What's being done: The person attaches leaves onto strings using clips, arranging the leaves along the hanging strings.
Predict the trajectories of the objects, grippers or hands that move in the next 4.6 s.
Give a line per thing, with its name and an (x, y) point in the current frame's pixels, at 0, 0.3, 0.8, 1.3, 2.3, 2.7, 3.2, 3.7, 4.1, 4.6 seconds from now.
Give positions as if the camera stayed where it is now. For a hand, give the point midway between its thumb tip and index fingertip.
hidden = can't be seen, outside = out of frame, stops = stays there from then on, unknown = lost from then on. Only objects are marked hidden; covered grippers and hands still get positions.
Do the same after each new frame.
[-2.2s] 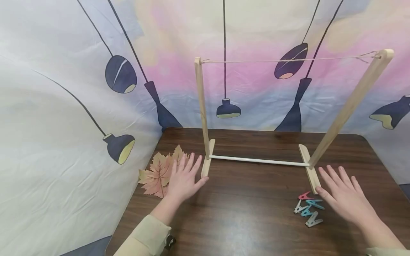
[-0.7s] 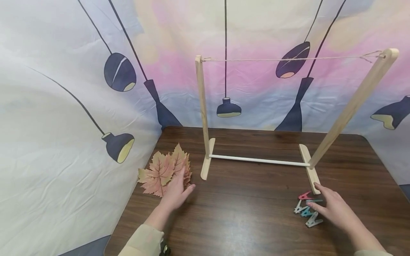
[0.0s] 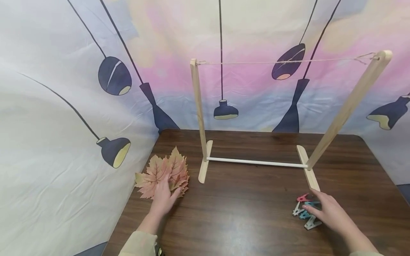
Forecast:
left hand: (169, 181) (166, 184) (156, 186) (155, 195) (154, 199) (152, 199) (150, 198) (151, 202) (147, 201) (140, 190)

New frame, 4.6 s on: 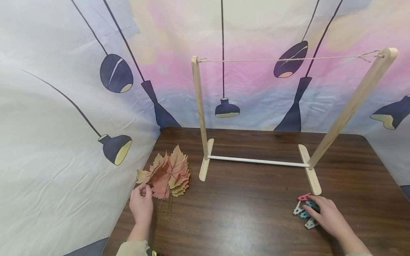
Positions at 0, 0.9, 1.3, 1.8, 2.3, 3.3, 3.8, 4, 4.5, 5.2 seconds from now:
orange maple leaf: (154, 168) (157, 166) (158, 164) (158, 164) (159, 164) (171, 166) (180, 163) (181, 163) (183, 162) (195, 156)
left hand: (141, 188) (140, 177) (140, 174) (139, 168) (140, 163) (152, 156) (162, 151) (164, 151) (167, 151) (179, 140)
right hand: (301, 203) (306, 198) (308, 199) (305, 200) (304, 202) (305, 204) (307, 205) (307, 205) (307, 205) (306, 196)

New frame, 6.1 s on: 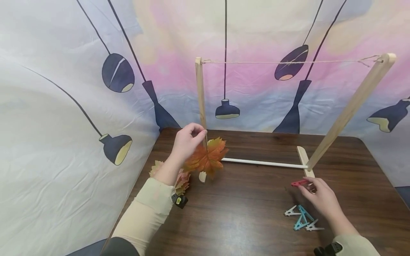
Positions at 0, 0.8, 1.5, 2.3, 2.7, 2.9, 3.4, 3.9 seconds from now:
orange maple leaf: (208, 157) (210, 151) (213, 147) (221, 139) (226, 134) (225, 134) (224, 131) (224, 126)
red clothespin: (299, 183) (290, 168) (286, 141) (284, 120) (279, 106) (276, 104) (275, 90) (263, 75)
left hand: (199, 131) (204, 123) (207, 122) (217, 112) (222, 107) (222, 106) (223, 99) (228, 87)
right hand: (299, 184) (286, 169) (281, 141) (277, 113) (272, 100) (270, 96) (267, 79) (254, 62)

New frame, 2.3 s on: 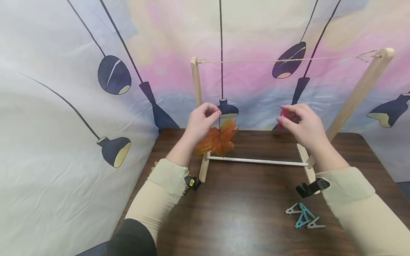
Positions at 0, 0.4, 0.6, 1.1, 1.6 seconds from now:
orange maple leaf: (219, 139) (224, 135) (222, 134) (222, 131) (222, 126)
red clothespin: (282, 119) (277, 105) (274, 103) (273, 89) (259, 74)
left hand: (214, 112) (220, 107) (219, 106) (220, 99) (225, 87)
right hand: (275, 112) (270, 98) (267, 95) (264, 78) (250, 61)

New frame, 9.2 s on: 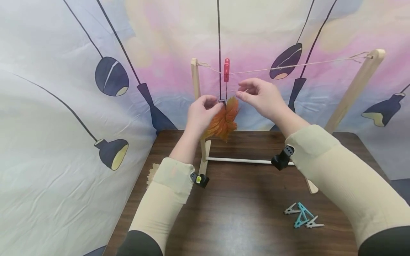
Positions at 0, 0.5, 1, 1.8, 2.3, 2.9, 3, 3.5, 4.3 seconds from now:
left hand: (215, 100) (207, 115) (199, 129) (182, 145) (176, 152) (166, 163) (165, 165) (161, 180) (159, 201)
right hand: (233, 88) (239, 107) (251, 123) (267, 139) (272, 148) (274, 155) (274, 157) (276, 164) (276, 167)

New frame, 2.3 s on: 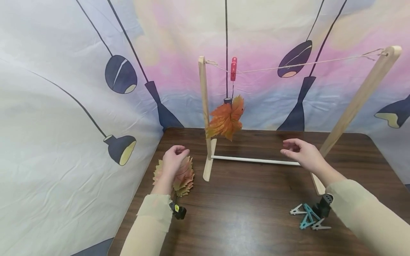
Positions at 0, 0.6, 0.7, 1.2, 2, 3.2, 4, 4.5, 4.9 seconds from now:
orange maple leaf: (180, 172) (180, 172) (180, 172) (180, 172) (180, 172) (175, 171) (176, 165) (177, 164) (179, 162)
left hand: (181, 149) (172, 160) (171, 163) (166, 177) (165, 197) (161, 202) (152, 187) (148, 177) (144, 166)
right hand: (279, 147) (281, 155) (281, 157) (283, 164) (282, 167) (286, 181) (290, 196) (290, 202) (290, 205)

